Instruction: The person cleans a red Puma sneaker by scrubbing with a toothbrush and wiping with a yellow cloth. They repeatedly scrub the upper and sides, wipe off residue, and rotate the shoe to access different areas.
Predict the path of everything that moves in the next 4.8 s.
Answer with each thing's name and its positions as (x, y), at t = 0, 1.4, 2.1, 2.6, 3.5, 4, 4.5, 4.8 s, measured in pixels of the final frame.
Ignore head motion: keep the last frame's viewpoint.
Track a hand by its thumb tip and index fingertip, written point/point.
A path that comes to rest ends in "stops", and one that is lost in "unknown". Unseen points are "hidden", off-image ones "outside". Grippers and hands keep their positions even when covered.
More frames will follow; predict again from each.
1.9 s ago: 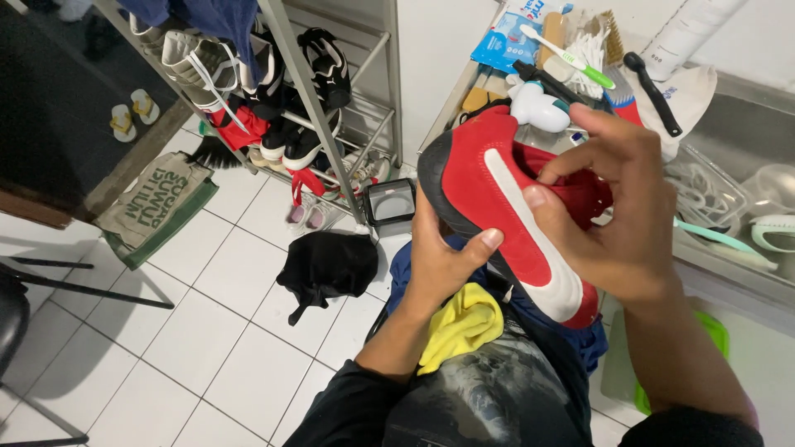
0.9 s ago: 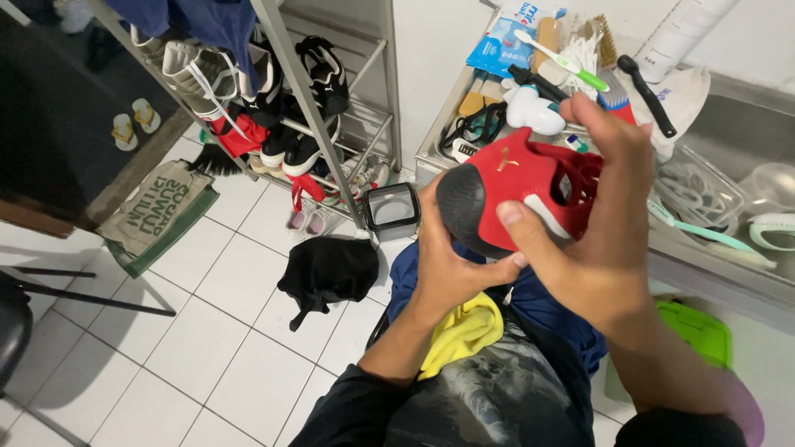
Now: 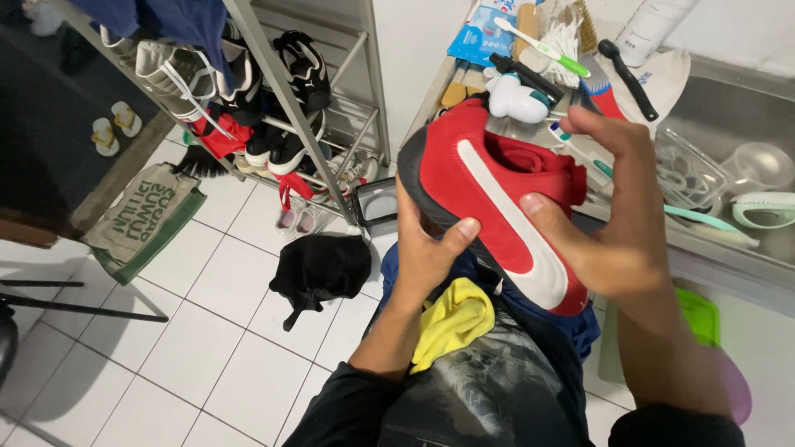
red Puma sneaker: (499, 205) (500, 208) (462, 193) (471, 202) (452, 193) (451, 191) (450, 180) (454, 182)
left hand: (473, 219)/(433, 153) (463, 222)/(436, 164) (400, 209)/(400, 163) (414, 219)/(407, 174) (380, 215)/(384, 170) (378, 211)/(388, 166) (369, 205)/(381, 163) (383, 213)/(381, 170)
right hand: (533, 194)/(576, 116) (539, 177)/(576, 103) (582, 241)/(603, 187) (568, 232)/(569, 201) (590, 270)/(596, 262) (594, 267)/(587, 263) (638, 238)/(641, 236) (574, 257)/(558, 260)

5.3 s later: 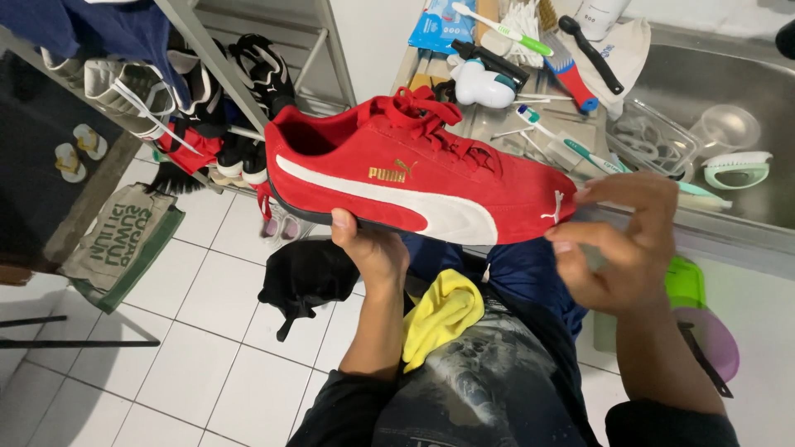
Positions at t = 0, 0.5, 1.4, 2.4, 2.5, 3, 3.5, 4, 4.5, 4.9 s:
red Puma sneaker: (416, 174) (436, 158) (444, 163) (459, 155) (470, 158) (530, 164) (524, 161) (518, 158) (506, 158) (509, 160)
left hand: (337, 215)/(346, 169) (358, 204)/(368, 164) (357, 200)/(379, 155) (369, 201)/(392, 164) (364, 218)/(395, 175) (404, 240)/(409, 206) (416, 253)/(404, 189) (366, 217)/(389, 174) (414, 230)/(378, 178) (389, 224)/(379, 173)
right hand: (567, 232)/(553, 237) (567, 204)/(613, 141) (573, 189)/(598, 148) (576, 194)/(606, 123) (660, 173)/(636, 122) (701, 165)/(685, 95) (680, 151)/(663, 85) (681, 145)/(671, 87) (658, 148)/(653, 94) (661, 152)/(656, 98)

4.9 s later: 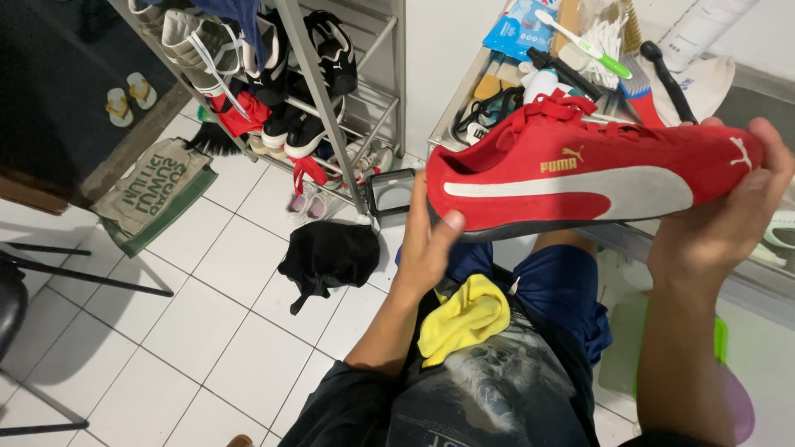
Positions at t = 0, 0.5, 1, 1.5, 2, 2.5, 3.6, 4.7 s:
red Puma sneaker: (590, 168) (600, 172) (597, 172) (593, 173) (599, 180) (592, 186) (626, 173) (577, 174)
left hand: (457, 210)/(449, 160) (443, 209)/(463, 174) (439, 200)/(463, 173) (435, 193)/(462, 178) (437, 209)/(453, 162) (421, 224)/(442, 170) (462, 214)/(468, 168) (494, 238)/(486, 245)
right hand: (760, 185)/(758, 130) (767, 190)/(767, 135) (762, 186)/(762, 138) (760, 184)/(758, 138) (773, 200)/(770, 144) (771, 201)/(764, 139) outside/(781, 120) (691, 78)/(667, 52)

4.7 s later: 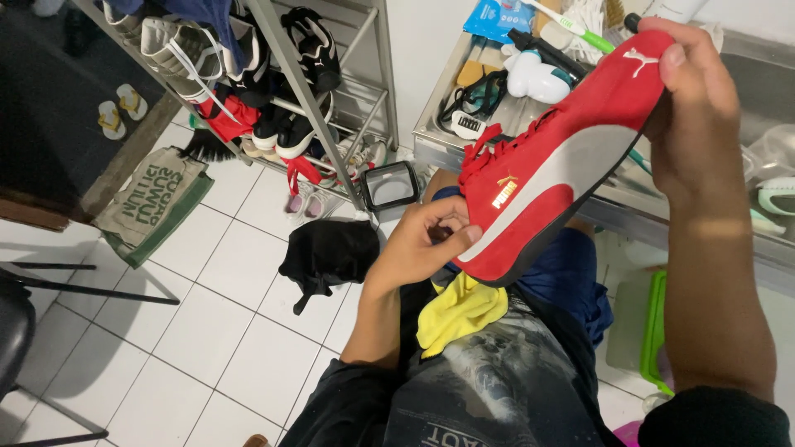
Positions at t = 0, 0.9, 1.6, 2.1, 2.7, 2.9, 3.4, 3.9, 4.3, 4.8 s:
red Puma sneaker: (559, 159) (559, 159) (587, 158) (571, 170) (544, 199) (537, 201) (516, 183) (525, 187) (522, 190) (518, 188)
left hand: (480, 230)/(473, 237) (463, 209)/(468, 211) (447, 176)/(494, 191) (473, 223)/(488, 158) (480, 273)/(485, 171) (471, 247)/(456, 146) (425, 255)/(430, 148) (414, 268)/(437, 161) (401, 266)/(431, 158) (404, 276)/(426, 162)
right hand: (668, 53)/(645, 28) (678, 55)/(655, 38) (716, 79)/(699, 20) (689, 98)/(675, 37) (642, 82)/(613, 64) (641, 80)/(607, 68) (638, 116)/(632, 88) (614, 163)/(621, 123) (614, 167)/(621, 123) (602, 167)/(610, 123)

